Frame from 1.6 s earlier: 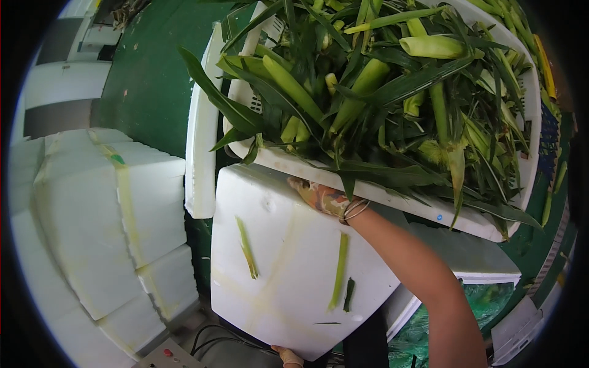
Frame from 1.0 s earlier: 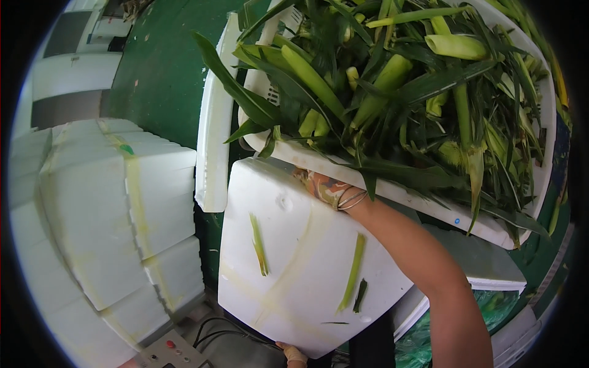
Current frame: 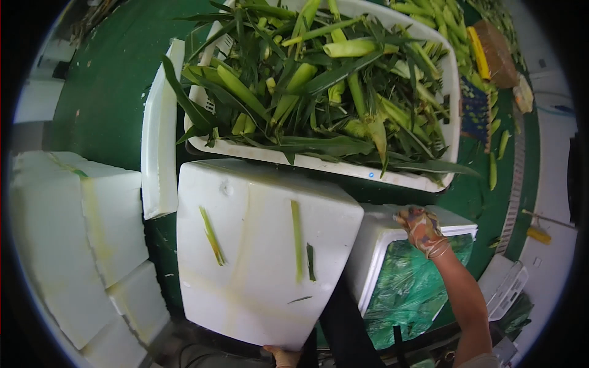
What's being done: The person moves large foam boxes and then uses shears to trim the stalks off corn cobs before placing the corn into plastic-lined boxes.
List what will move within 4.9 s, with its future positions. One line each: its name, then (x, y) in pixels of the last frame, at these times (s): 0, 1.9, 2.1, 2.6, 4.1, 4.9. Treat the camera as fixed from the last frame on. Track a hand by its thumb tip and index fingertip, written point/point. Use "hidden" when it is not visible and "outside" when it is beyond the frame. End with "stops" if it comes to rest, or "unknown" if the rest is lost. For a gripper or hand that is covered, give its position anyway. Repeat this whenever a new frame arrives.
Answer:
white foam box lid: (260, 248) (119, 97) (136, 90) (128, 93) stops
small curved sickle knife: hidden (249, 328) (260, 286) (304, 253) (267, 304) (341, 361)
green plastic liner sheet: hidden (249, 265) (249, 265) (244, 262) (222, 312) (197, 332)
left hand: (264, 339)/(277, 332) (103, 249)/(100, 236) (225, 293)/(212, 274) (253, 266)/(244, 255) (247, 342)/(246, 338) (179, 336)/(180, 334)
right hand: (406, 227)/(399, 216) (270, 330)/(267, 326) (287, 286)/(288, 277) (303, 278)/(315, 273) (268, 322)/(273, 315) outside

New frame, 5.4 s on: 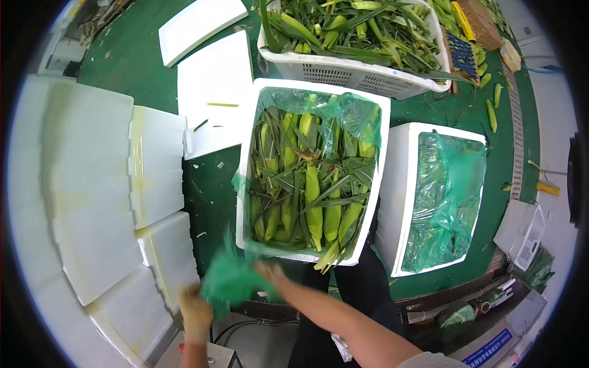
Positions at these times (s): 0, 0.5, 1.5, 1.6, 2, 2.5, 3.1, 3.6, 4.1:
small curved sickle knife: (430, 235) (446, 216) (457, 275) (461, 269) (488, 202) (427, 304) (439, 282) (448, 264) hidden
green plastic liner sheet: (230, 279) (203, 342) hidden hidden hidden hidden hidden hidden hidden
green plastic liner sheet: (446, 198) (446, 198) (443, 192) (442, 193) (453, 201) (390, 223) (421, 229) (389, 256) (367, 296)
left hand: (207, 293)/(197, 283) (192, 352)/(184, 352) (454, 223)/(462, 202) (454, 222)/(459, 205) (455, 228)/(452, 222) (297, 313)/(293, 306) (438, 224)/(439, 221) (389, 280)/(389, 273) (342, 306)/(344, 292)
right hand: (257, 280)/(258, 272) (432, 232)/(432, 234) (449, 281)/(447, 285) (452, 277)/(450, 281) (481, 215)/(480, 216) (426, 311)/(428, 309) (429, 254)/(431, 253) (439, 274)/(438, 276) (358, 310)/(360, 309)

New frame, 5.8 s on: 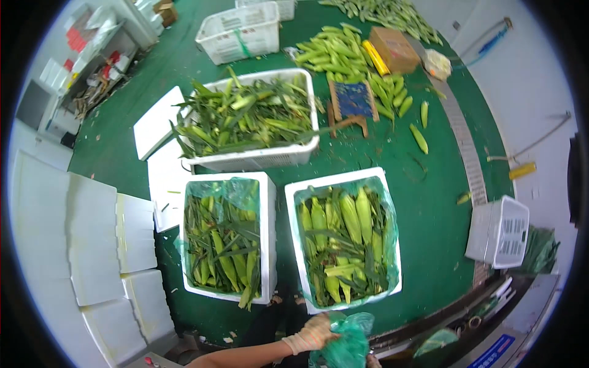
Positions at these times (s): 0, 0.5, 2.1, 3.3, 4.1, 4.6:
green plastic liner sheet: (345, 340) (249, 230) (183, 288) (348, 333) (328, 285) (426, 244)
left hand: (333, 335)/(340, 326) (173, 207)/(175, 207) (116, 310)/(118, 306) outside (374, 325)/(367, 319) (464, 245)/(459, 240)
right hand: (351, 346)/(353, 344) (371, 317)/(373, 321) unknown

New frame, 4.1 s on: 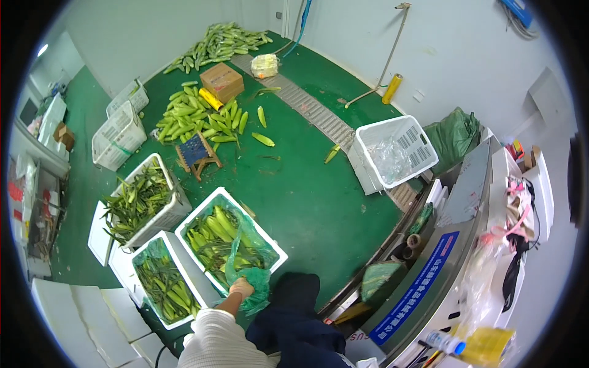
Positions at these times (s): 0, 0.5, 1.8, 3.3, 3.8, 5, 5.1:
green plastic liner sheet: (248, 281) (286, 199) (157, 123) (111, 137) stops
red-handled pruning shears: hidden hidden (162, 104) (128, 140) (162, 184) (168, 184) (168, 186)
folding wooden stool with blue woven seat: (196, 153) (196, 153) (196, 153) (196, 153) (196, 153) (225, 159) (227, 163)
left hand: (249, 288)/(246, 286) (288, 201)/(286, 199) (164, 121)/(165, 131) (153, 141)/(156, 144) (234, 154)/(239, 153) (256, 172)/(262, 173) (258, 174)/(265, 176)
right hand: (383, 315)/(383, 314) (424, 216)/(420, 219) (164, 113)/(162, 112) (131, 140)/(128, 139) (167, 178)/(163, 182) (170, 181)/(164, 183) (170, 182)/(165, 184)

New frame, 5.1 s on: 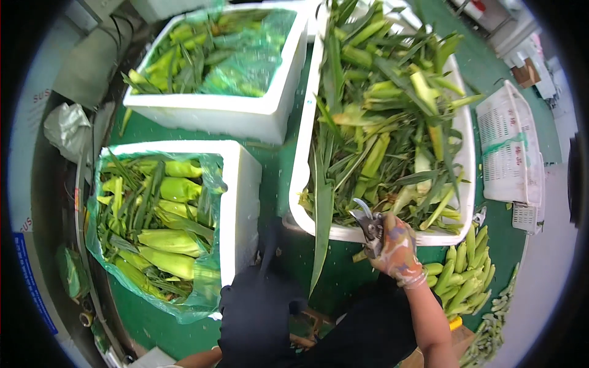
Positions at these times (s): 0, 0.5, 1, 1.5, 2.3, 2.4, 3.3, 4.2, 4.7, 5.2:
red-handled pruning shears: (371, 228) (365, 293) (361, 327) (311, 313) (467, 326) (470, 328) (379, 303) (416, 298) (447, 263) (381, 321)
corn cob in green husk: (173, 263) (173, 263) (183, 243) (121, 204) (418, 260) (428, 262) (366, 277) (378, 280) (346, 240) (390, 282)
white plastic basket of corn husks: (387, 124) (397, 182) (390, 212) (384, 201) (405, 206) stops
left hand: (237, 347)/(232, 344) (225, 340)/(224, 333) (177, 237)/(171, 222) (122, 237)/(103, 209) (352, 310)/(339, 288) (334, 321)/(287, 281) (287, 237)/(306, 246) (340, 201)/(367, 234) (268, 185)/(309, 190) (398, 316)/(401, 265)
right hand: (375, 243)/(386, 225) (360, 307)/(372, 293) (338, 336)/(357, 319) (335, 310)/(334, 302) (462, 321)/(468, 307) (468, 324)/(474, 310) (361, 308)/(367, 294) (387, 319)/(429, 291) (423, 275)/(456, 266) (348, 335)/(377, 307)

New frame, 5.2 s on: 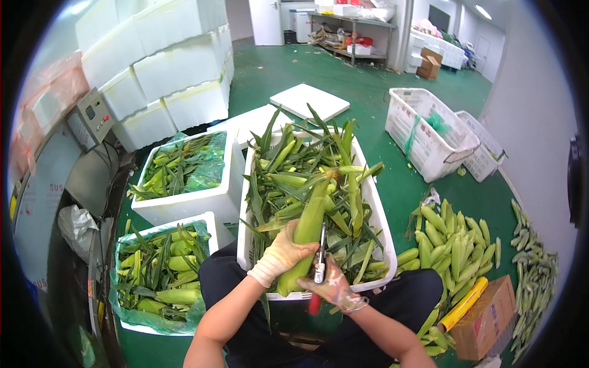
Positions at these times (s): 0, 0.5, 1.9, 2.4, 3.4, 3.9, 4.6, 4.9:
red-handled pruning shears: (319, 269) (361, 245) (456, 232) (259, 291) (303, 279) (321, 251) (344, 264) (357, 252)
corn cob in green husk: (179, 296) (179, 296) (188, 293) (153, 228) (245, 251) (273, 233) (286, 270) (280, 269)
left hand: (317, 251)/(303, 224) (305, 264)/(300, 235) (181, 299)/(181, 288) (169, 252)/(154, 231) (240, 261)/(238, 265) (287, 239)/(292, 219) (305, 275)/(308, 255) (300, 275)/(303, 257)
right hand: (298, 283)/(312, 262) (349, 254)/(352, 255) (450, 225)/(456, 220) (249, 311)/(259, 275) (293, 292)/(305, 270) (300, 266)/(313, 245) (335, 287)/(332, 260) (347, 272)/(354, 269)

